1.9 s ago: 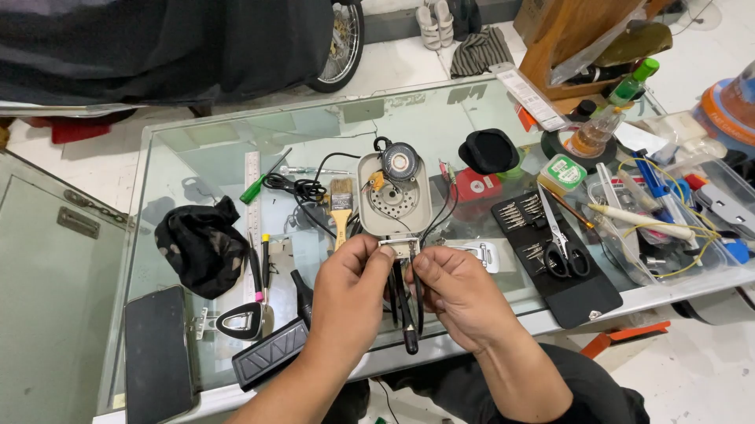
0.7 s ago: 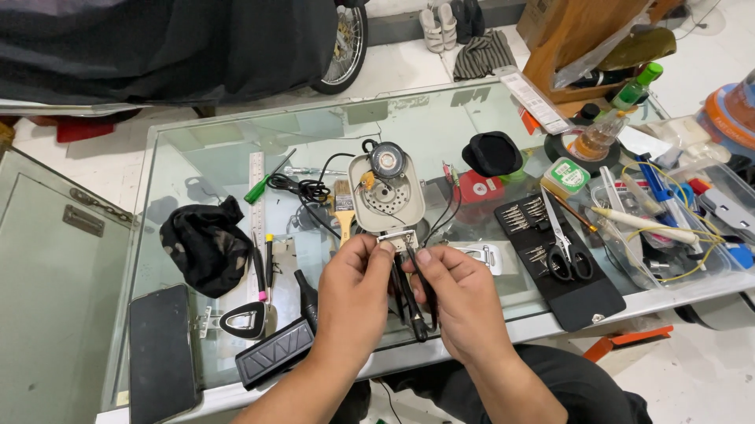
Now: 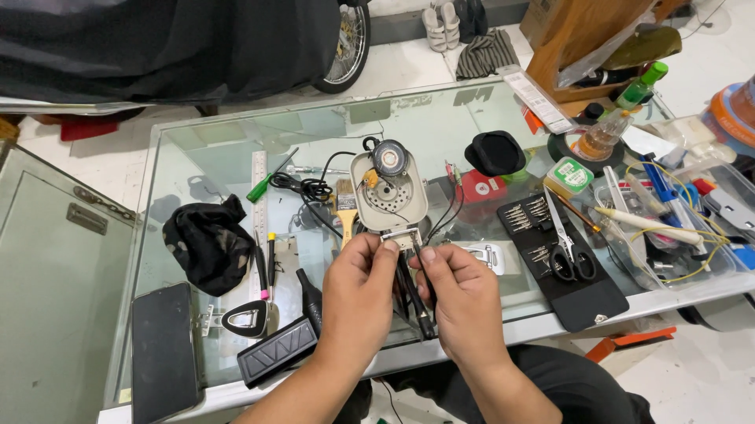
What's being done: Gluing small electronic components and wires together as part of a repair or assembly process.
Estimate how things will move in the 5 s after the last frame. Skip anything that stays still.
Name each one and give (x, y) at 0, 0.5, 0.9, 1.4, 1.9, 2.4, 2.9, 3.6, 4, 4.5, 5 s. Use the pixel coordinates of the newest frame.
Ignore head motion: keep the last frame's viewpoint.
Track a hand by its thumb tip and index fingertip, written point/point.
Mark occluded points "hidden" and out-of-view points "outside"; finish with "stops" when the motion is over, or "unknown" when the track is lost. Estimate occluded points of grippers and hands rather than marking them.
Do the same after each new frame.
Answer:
beige headset earcup with speaker, mic boom and cable: (388, 191) (387, 192) (392, 193) (401, 197) (390, 186) (403, 196) (403, 194) (394, 192) stops
small silver cover with brand label: hidden hidden hidden hidden hidden hidden hidden hidden (462, 224) (438, 224) (407, 234)
left hand: (392, 243)/(385, 272) (390, 243)/(386, 270) (394, 245)/(389, 273) (404, 248)/(399, 274) (388, 236)/(394, 252) (394, 244)/(398, 261) (392, 245)/(398, 261) stops
right hand: (426, 250)/(417, 270) (424, 254)/(410, 262) (423, 249)/(420, 265) (428, 248)/(428, 264) (410, 233)/(408, 247) (418, 240)/(420, 253) (418, 241)/(424, 257) (417, 236)/(420, 258) (451, 231)/(449, 193) (438, 241)/(448, 203) (421, 237)/(425, 223)

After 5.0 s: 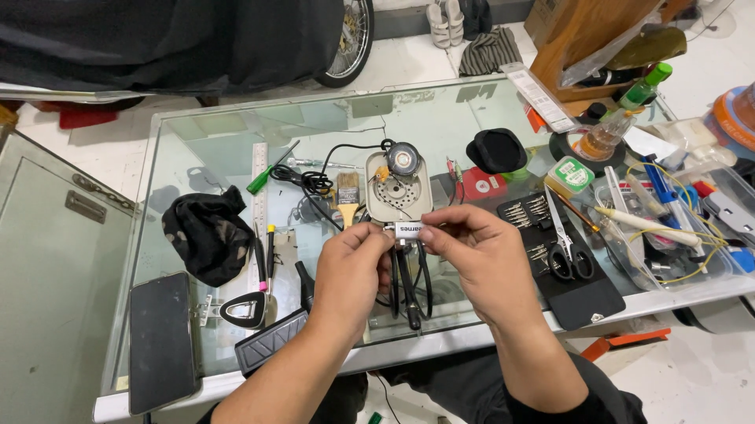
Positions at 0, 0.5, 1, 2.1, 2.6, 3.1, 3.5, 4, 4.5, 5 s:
beige headset earcup with speaker, mic boom and cable: (398, 188) (394, 189) (395, 188) (400, 187) (401, 191) (413, 181) (436, 182) (446, 182) (435, 188) (452, 200)
small silver cover with brand label: (408, 230) (407, 228) (411, 219) (409, 228) (410, 234) (419, 221) (419, 222) (417, 224) (408, 237) (425, 255)
left hand: (389, 237)/(395, 251) (388, 238)/(396, 251) (392, 238)/(401, 252) (394, 238)/(402, 248) (392, 240)/(400, 246) (409, 255)/(407, 233) (400, 248)/(405, 229) (400, 244)/(404, 219) (393, 232)/(401, 232) (411, 251)/(412, 251)
right hand: (422, 233)/(426, 219) (416, 234)/(425, 225) (425, 223)/(429, 213) (420, 228)/(435, 218) (419, 234)/(429, 209) (428, 224)/(427, 215) (432, 229)/(432, 224) (429, 225)/(433, 213) (422, 229)/(424, 230) (434, 276)/(434, 253)

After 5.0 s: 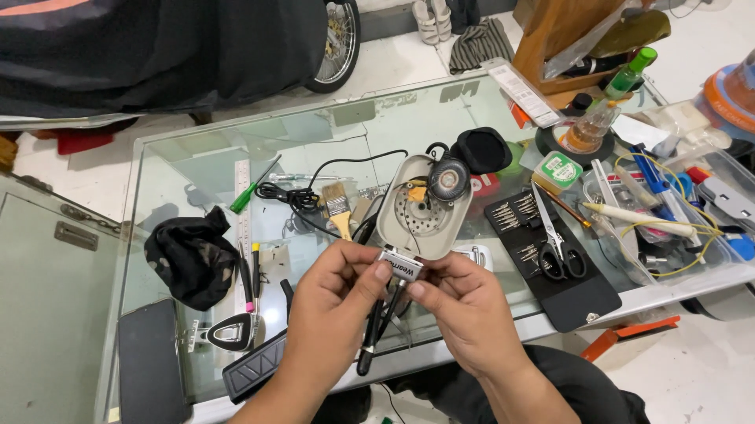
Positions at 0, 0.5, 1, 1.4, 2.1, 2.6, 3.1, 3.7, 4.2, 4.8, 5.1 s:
beige headset earcup with speaker, mic boom and cable: (425, 208) (417, 210) (443, 225) (435, 228) (441, 220) (436, 227) (443, 221) (442, 219) (439, 224) (446, 209) (435, 211)
small silver cover with brand label: (401, 266) (396, 264) (405, 270) (401, 271) (399, 263) (393, 265) (404, 260) (405, 260) (397, 261) (306, 268) (308, 265)
left hand: (383, 265)/(386, 264) (379, 261)/(382, 264) (392, 272)/(392, 268) (393, 278)/(387, 266) (385, 271)/(391, 253) (381, 269)/(380, 249) (410, 279)/(397, 260) (413, 281)/(396, 266) (401, 278)/(385, 265) (300, 269)/(297, 258) (361, 262)/(357, 255)
right hand: (413, 286)/(412, 263) (418, 270)/(417, 267) (431, 257)/(430, 254) (422, 258)/(420, 252) (412, 271)/(417, 249) (419, 262)/(415, 273) (428, 257)/(425, 252) (433, 259)/(420, 251) (413, 261)/(399, 262) (435, 241)/(436, 244) (436, 243)/(429, 251)

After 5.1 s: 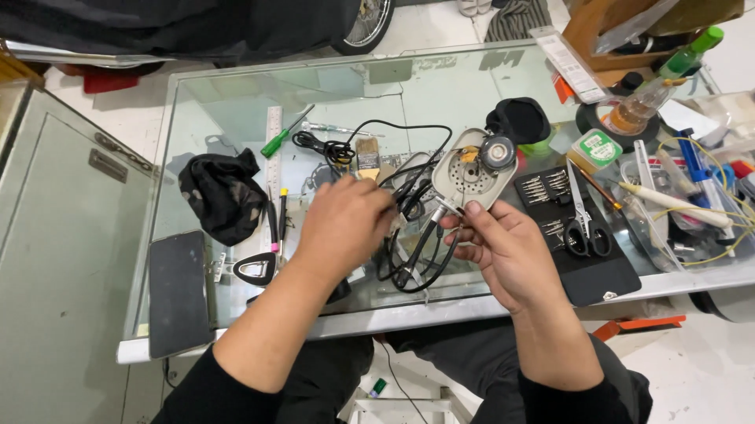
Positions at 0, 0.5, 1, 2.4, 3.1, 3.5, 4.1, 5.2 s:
beige headset earcup with speaker, mic boom and cable: (474, 172) (473, 175) (474, 171) (469, 177) (470, 177) (468, 175) (491, 171) (480, 174)
small beige plastic hinge bracket: (391, 219) (389, 207) (423, 219) (436, 225) (439, 230) (436, 224) (450, 222) (438, 221)
left hand: (390, 217)/(386, 210) (385, 214)/(381, 207) (419, 226)/(424, 212) (419, 216)/(421, 222) (420, 225)/(425, 228) (411, 217)/(418, 206) (436, 278)/(439, 264) (433, 259)/(429, 256)
right hand: (471, 203)/(462, 211) (480, 208)/(465, 214) (476, 208)/(460, 209) (463, 216)/(468, 241) (462, 214)/(472, 242) (460, 211)/(454, 220) (483, 211)/(477, 222) (471, 215)/(470, 235)

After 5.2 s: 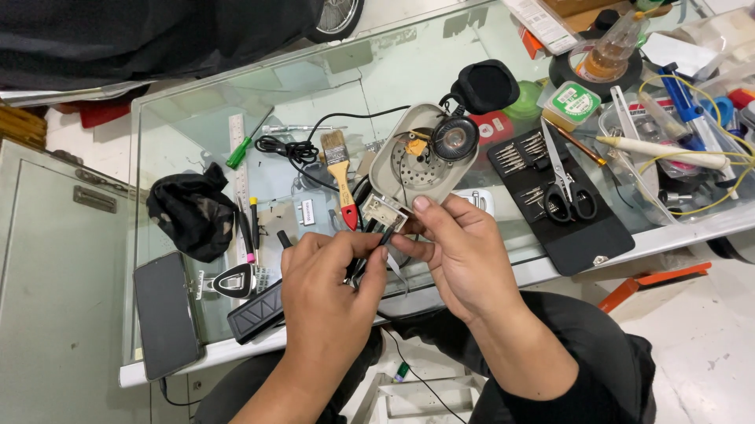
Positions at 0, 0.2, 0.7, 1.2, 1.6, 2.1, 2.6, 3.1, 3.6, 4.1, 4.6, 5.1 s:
beige headset earcup with speaker, mic boom and cable: (422, 157) (422, 158) (417, 155) (420, 155) (430, 162) (426, 151) (434, 155) (436, 140) (454, 136) (468, 127) (466, 124) (478, 120)
small beige plastic hinge bracket: (383, 213) (384, 213) (382, 212) (383, 211) (389, 214) (387, 206) (391, 212) (412, 195) (433, 191) (444, 182) (449, 179) (460, 172)
left hand: (382, 254)/(379, 251) (382, 253)/(378, 250) (378, 253)/(377, 245) (380, 248)/(379, 239) (386, 248)/(386, 243) (386, 240)/(385, 230) (385, 240)/(387, 234) (295, 202)/(303, 187) (323, 187)/(334, 181) (371, 175)/(370, 165) (320, 161)/(313, 142) (387, 258)/(390, 259)
right hand: (419, 201)/(422, 222) (419, 201)/(420, 218) (417, 201)/(407, 210) (417, 204)/(408, 211) (401, 223)/(407, 206) (396, 221)/(407, 203) (406, 221)/(410, 203) (424, 201)/(445, 167) (442, 193)/(456, 152) (452, 186)/(464, 143) (456, 183)/(463, 147) (465, 177)/(469, 140)

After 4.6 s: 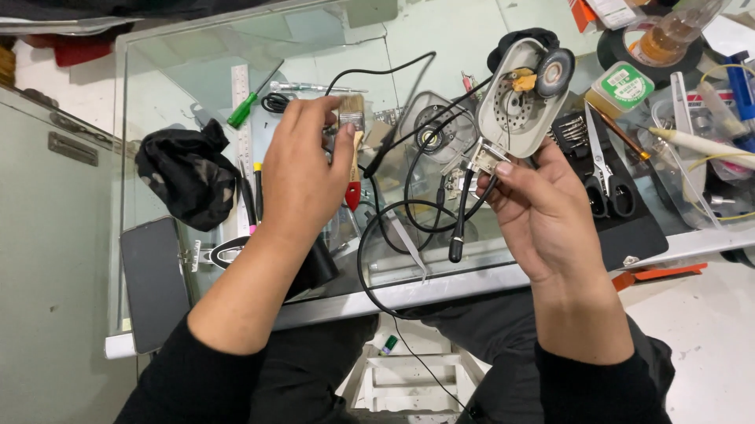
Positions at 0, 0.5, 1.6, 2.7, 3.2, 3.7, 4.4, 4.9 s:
beige headset earcup with speaker, mic boom and cable: (520, 99) (536, 95) (537, 110) (543, 122) hidden hidden (564, 65) (560, 61)
small beige plastic hinge bracket: (491, 161) (506, 154) (522, 187) (546, 175) hidden hidden (547, 168) (543, 157)
left hand: (346, 128)/(338, 105) (411, 243)/(410, 243) (390, 166)/(381, 131) (58, 182)/(81, 163) (293, 195)/(290, 189) (265, 188)/(267, 186) (391, 204)/(402, 185) (405, 275)/(416, 278)
right hand: (500, 166)/(510, 126) (514, 161)/(518, 119) (532, 191)/(530, 127) (548, 174)/(535, 137) unknown

